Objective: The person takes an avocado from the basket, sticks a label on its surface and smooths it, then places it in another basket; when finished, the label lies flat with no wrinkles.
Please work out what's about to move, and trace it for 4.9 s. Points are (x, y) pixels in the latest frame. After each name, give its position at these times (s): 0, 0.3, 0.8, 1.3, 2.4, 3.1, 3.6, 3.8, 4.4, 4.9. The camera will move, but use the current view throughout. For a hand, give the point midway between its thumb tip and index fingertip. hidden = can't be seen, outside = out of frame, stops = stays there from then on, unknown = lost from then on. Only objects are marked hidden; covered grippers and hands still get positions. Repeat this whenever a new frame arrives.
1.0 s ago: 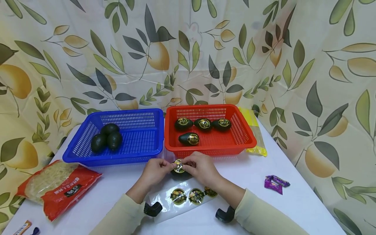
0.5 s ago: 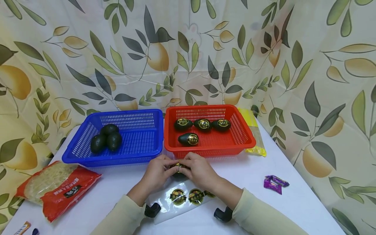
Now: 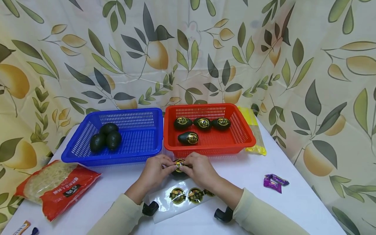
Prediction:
dark green avocado: (179, 171) (179, 171) (180, 170) (182, 169) (208, 131) (212, 138) stops
dark green avocado: (113, 140) (113, 140) (113, 140) (113, 140) (113, 140) (113, 140) (113, 140) (113, 140) (116, 144) (114, 132)
round black and gold sticker: (179, 165) (178, 166) (180, 167) (183, 167) (204, 128) (211, 136) stops
left hand: (183, 168) (182, 168) (183, 168) (182, 158) (184, 151) (181, 154) (150, 153) stops
right hand: (187, 168) (184, 166) (185, 169) (188, 170) (210, 131) (207, 131) (137, 121) (122, 128) (122, 144) (124, 133)

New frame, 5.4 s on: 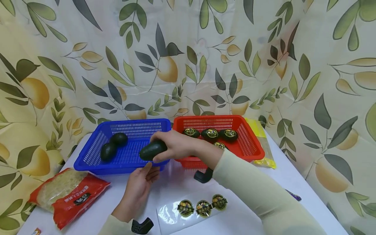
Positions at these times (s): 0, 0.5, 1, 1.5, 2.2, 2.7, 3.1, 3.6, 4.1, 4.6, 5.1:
dark green avocado: (153, 151) (182, 179) (185, 182) (184, 185) stops
round black and gold sticker: (186, 208) (186, 208) (186, 208) (184, 207) (187, 206) (190, 203) (192, 195) (188, 183) stops
round black and gold sticker: (204, 208) (204, 208) (204, 208) (202, 207) (206, 214) (205, 215) (208, 217) stops
clear plastic sticker backing sheet: (192, 210) (192, 210) (191, 210) (191, 209) (194, 208) (194, 215) (193, 214) (195, 219) stops
left hand: (160, 163) (165, 176) (184, 210) (183, 211) (186, 210) (183, 214) (187, 207) (191, 185) (189, 181) (189, 182) (191, 179)
right hand: (159, 151) (188, 181) (190, 182) (190, 182) (194, 202) (199, 201) (198, 193) (197, 180) stops

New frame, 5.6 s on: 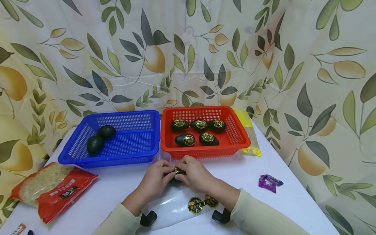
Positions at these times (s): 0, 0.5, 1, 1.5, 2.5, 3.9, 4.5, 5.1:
dark green avocado: (175, 176) (176, 176) (175, 175) (177, 175) (223, 123) (223, 140) stops
round black and gold sticker: (177, 170) (177, 170) (178, 171) (180, 172) (221, 119) (224, 139) stops
left hand: (182, 171) (182, 173) (179, 174) (179, 165) (182, 152) (154, 154) stops
right hand: (182, 172) (183, 171) (180, 175) (184, 176) (225, 123) (134, 120) (109, 134) (121, 135)

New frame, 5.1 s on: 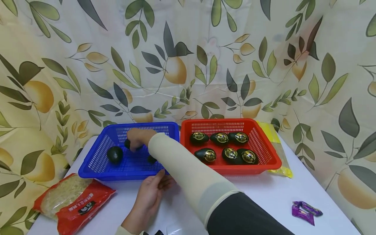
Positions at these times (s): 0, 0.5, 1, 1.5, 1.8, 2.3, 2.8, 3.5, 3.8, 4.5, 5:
dark green avocado: (131, 144) (144, 136) (185, 166) (207, 190) (210, 200) (210, 201) (210, 196) stops
clear plastic sticker backing sheet: (205, 232) (205, 232) (205, 232) (205, 232) (205, 232) outside outside outside outside stops
left hand: (175, 171) (174, 171) (176, 173) (206, 189) (212, 200) (218, 234) outside stops
right hand: (139, 146) (151, 138) (191, 167) (213, 194) (216, 201) (215, 200) (216, 197) (224, 225) outside (224, 233) (226, 230)

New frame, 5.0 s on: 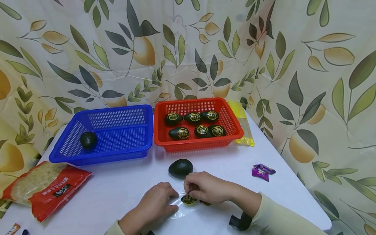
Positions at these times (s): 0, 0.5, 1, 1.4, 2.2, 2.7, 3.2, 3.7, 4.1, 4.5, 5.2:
dark green avocado: (181, 168) (181, 168) (181, 168) (181, 168) (182, 169) (182, 168) (182, 168) (183, 168) (180, 168) (184, 154) (179, 132)
round black and gold sticker: (189, 198) (184, 173) (182, 164) (182, 165) (183, 165) (183, 165) (183, 164) (185, 164) (183, 165) (188, 150) (177, 129)
clear plastic sticker backing sheet: (180, 206) (178, 199) stops
left hand: (186, 203) (185, 174) (184, 165) (183, 168) (190, 163) (187, 163) (187, 166) (187, 166) (180, 154) (175, 146) (175, 145)
right hand: (194, 193) (190, 167) (194, 165) (194, 165) (188, 163) (187, 164) (189, 165) (187, 166) (184, 167) (189, 153) (181, 131)

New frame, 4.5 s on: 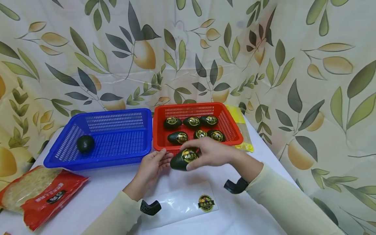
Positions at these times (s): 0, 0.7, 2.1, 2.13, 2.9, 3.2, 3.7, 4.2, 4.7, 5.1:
dark green avocado: (184, 160) (179, 137) hidden hidden (178, 132) stops
dark green avocado: (86, 144) (86, 144) (86, 144) (86, 144) (85, 145) (92, 146) (102, 127) (155, 143) (180, 168) (182, 171)
round black and gold sticker: (189, 155) (177, 133) hidden hidden (181, 132) stops
left hand: (174, 151) (175, 150) (144, 155) stops
right hand: (189, 159) (181, 135) (137, 128) (133, 128) (91, 143) (103, 145) (109, 130) (160, 145) (184, 170) (187, 171)

